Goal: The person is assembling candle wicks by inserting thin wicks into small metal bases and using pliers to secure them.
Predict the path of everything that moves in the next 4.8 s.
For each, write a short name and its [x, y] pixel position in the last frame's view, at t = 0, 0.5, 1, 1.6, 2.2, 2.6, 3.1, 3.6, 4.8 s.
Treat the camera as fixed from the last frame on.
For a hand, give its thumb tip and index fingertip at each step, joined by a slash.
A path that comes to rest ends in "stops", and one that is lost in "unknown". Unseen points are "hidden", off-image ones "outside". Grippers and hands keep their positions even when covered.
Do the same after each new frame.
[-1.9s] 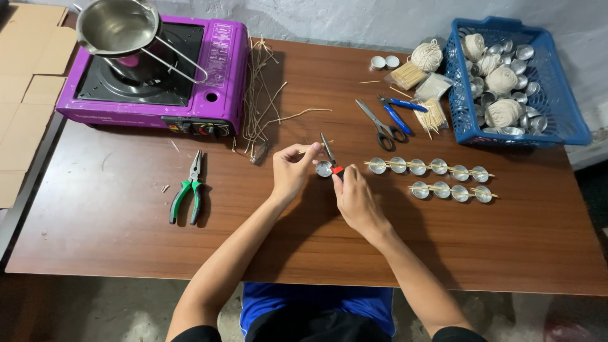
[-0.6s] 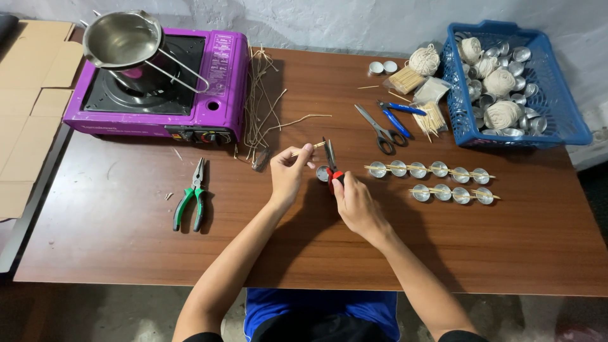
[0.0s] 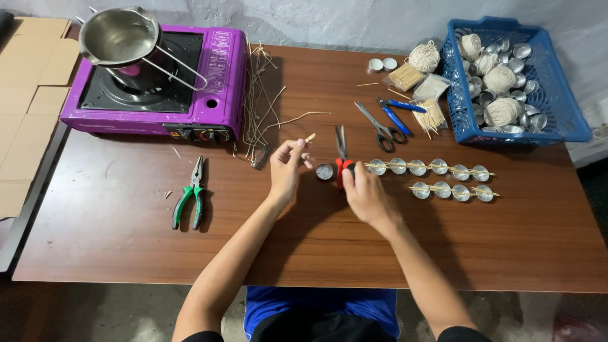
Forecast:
red-handled long-nose pliers: [343, 161] [352, 109] [335, 99] stops
black-handled scissors: [381, 128] [381, 128] [381, 128] [381, 128] [387, 123] [367, 124] [342, 132] [343, 143] [384, 115]
short wooden wick-holder stick: [304, 143] [310, 151] [310, 161] [309, 172] stops
long waxed wick string: [295, 119] [295, 119] [295, 119] [295, 119] [312, 108] [324, 100] [318, 112] [318, 119] [299, 122]
left hand: [302, 140]/[307, 148] [312, 150]/[307, 152] [310, 170]/[304, 168] [308, 147]/[305, 143] [314, 104]/[313, 101] [329, 102]/[328, 101] [332, 114]/[320, 105] [328, 127]/[325, 117] [307, 95]/[306, 89]
right hand: [344, 173]/[350, 175] [350, 116]/[360, 114] [334, 111]/[346, 103] [392, 121]/[393, 114] [388, 142]/[394, 126] [360, 144]/[360, 133] [331, 144]/[334, 144] [334, 153]/[334, 159] [384, 131]/[393, 126]

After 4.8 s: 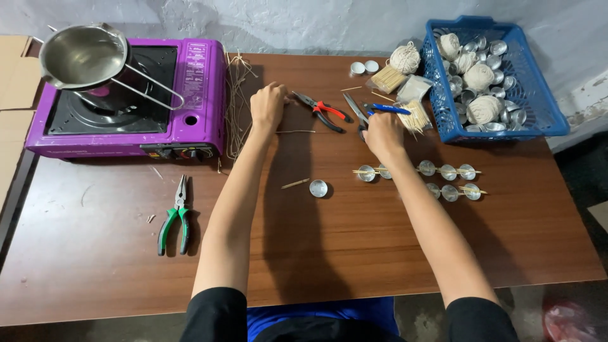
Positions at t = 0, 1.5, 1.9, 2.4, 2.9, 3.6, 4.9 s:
short wooden wick-holder stick: [295, 183] [318, 163] [317, 166] [317, 167] [315, 171] [316, 174] [313, 179]
left hand: [286, 102]/[284, 96] [311, 159]/[307, 152] [309, 162]/[304, 155] [310, 163]/[306, 155] [310, 172]/[309, 160] [311, 173]/[311, 168] [314, 178]/[311, 176]
right hand: [365, 135]/[374, 129] [319, 169]/[319, 162] [319, 170]/[319, 166] [320, 170]/[319, 168] [320, 176]/[318, 170] [317, 177]/[315, 171] [316, 181]/[314, 176]

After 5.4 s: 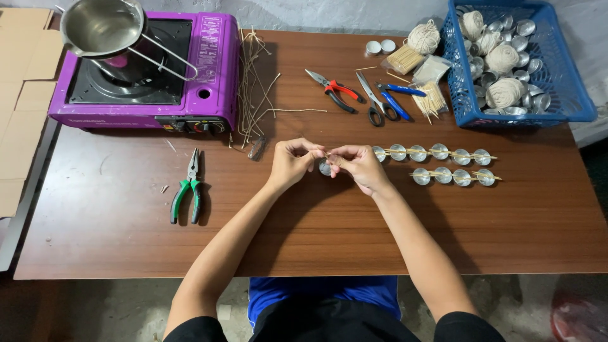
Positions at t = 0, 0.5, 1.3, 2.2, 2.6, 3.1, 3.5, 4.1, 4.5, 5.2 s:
short wooden wick-holder stick: [325, 155] [325, 153] [325, 152] [327, 149] [329, 148] [332, 161] [330, 165] [330, 166] [328, 165] [380, 169]
aluminium tealight cup: [325, 167] [325, 167] [325, 167] [325, 167] [325, 167] [325, 167] [325, 167] [325, 167] [330, 167] [381, 170]
short cut wick piece: hidden hidden hidden hidden [327, 146] [330, 160] [329, 165] [329, 166] hidden hidden
left hand: [326, 151]/[325, 149] [323, 150]/[319, 148] [327, 147]/[324, 145] [328, 150]/[325, 147] [324, 147]/[323, 144] [321, 164]/[322, 158] [319, 169]/[320, 161] [316, 170]/[317, 162] [315, 174]/[318, 160] [322, 180]/[324, 162]
right hand: [329, 156]/[328, 153] [328, 155]/[327, 151] [328, 153]/[328, 146] [330, 151]/[331, 147] [339, 152]/[339, 142] [342, 161]/[341, 157] [341, 164]/[340, 162] [342, 167]/[342, 161] [330, 181]/[333, 156] [379, 184]/[380, 161]

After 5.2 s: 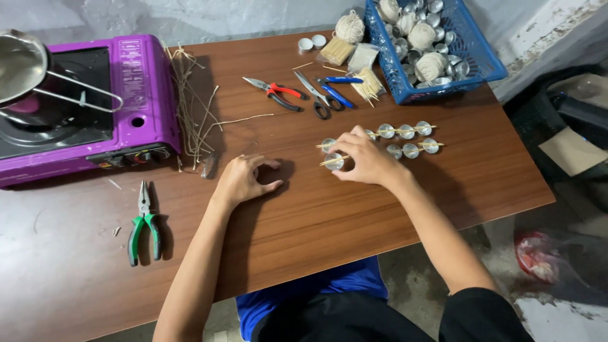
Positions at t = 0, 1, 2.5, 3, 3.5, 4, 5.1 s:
short wooden wick-holder stick: [333, 161] [355, 156] stops
aluminium tealight cup: [333, 161] [354, 156] stops
aluminium tealight cup: hidden hidden hidden hidden hidden [479, 49] [342, 110]
left hand: [280, 184]/[278, 166] [280, 181]/[277, 167] [282, 178]/[280, 164] [288, 137]/[293, 142] [296, 135]/[298, 144] [305, 126]/[308, 135] [319, 128]/[313, 122]
right hand: [335, 175]/[331, 153] [354, 169]/[355, 150] [362, 171]/[365, 150] [471, 57]/[464, 57] [432, 71]/[457, 75] [460, 52]/[468, 63] [334, 116]/[334, 112]

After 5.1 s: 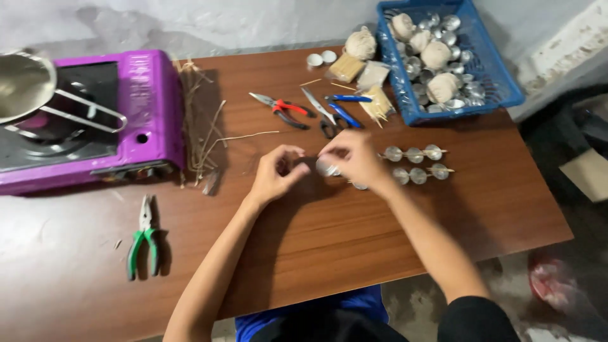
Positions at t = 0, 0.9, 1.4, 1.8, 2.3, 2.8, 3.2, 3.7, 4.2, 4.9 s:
black-handled scissors: [325, 115] [325, 115] [306, 127] [297, 124] [260, 182] [264, 192] [301, 147] [299, 135] [293, 137] [293, 137]
aluminium tealight cup: [327, 166] [258, 229] stops
long waxed wick string: [240, 137] [222, 151] [221, 148] [212, 159] [218, 170] [226, 167] [211, 163] stops
short cut wick piece: hidden hidden hidden hidden hidden [278, 161] [278, 161] [278, 161] [249, 168] [259, 172]
left hand: [307, 168]/[300, 162] [249, 158]/[242, 155] [243, 138]/[238, 135] [236, 143]/[229, 138] [253, 161]/[236, 154] [255, 164]/[240, 154] [233, 152]/[227, 144] [232, 184]/[227, 181] [252, 177]/[249, 167] [263, 180]/[263, 172]
right hand: [322, 156]/[322, 152] [290, 175]/[287, 170] [315, 141]/[321, 130] [298, 151]/[305, 130] [259, 187]/[263, 189] [259, 197]/[264, 200] [305, 168]/[305, 159] [304, 149]/[312, 141] [253, 167]/[248, 160] [258, 166]/[258, 165]

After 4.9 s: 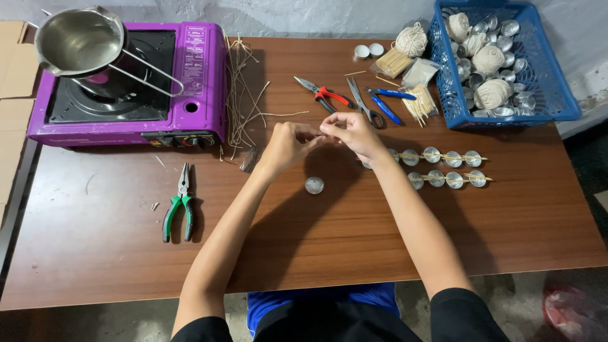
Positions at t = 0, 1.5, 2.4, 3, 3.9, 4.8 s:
short cut wick piece: [322, 133] [333, 137] [330, 137] [327, 139] [334, 143] [331, 133]
left hand: [325, 142]/[326, 134] [320, 123]/[317, 123] [328, 132]/[324, 130] [321, 125]/[316, 119] [323, 123]/[315, 115] [327, 128]/[321, 106]
right hand: [321, 127]/[321, 127] [334, 134]/[333, 136] [329, 137]/[329, 133] [327, 143]/[326, 134] [329, 143]/[328, 134] [328, 139]/[327, 129]

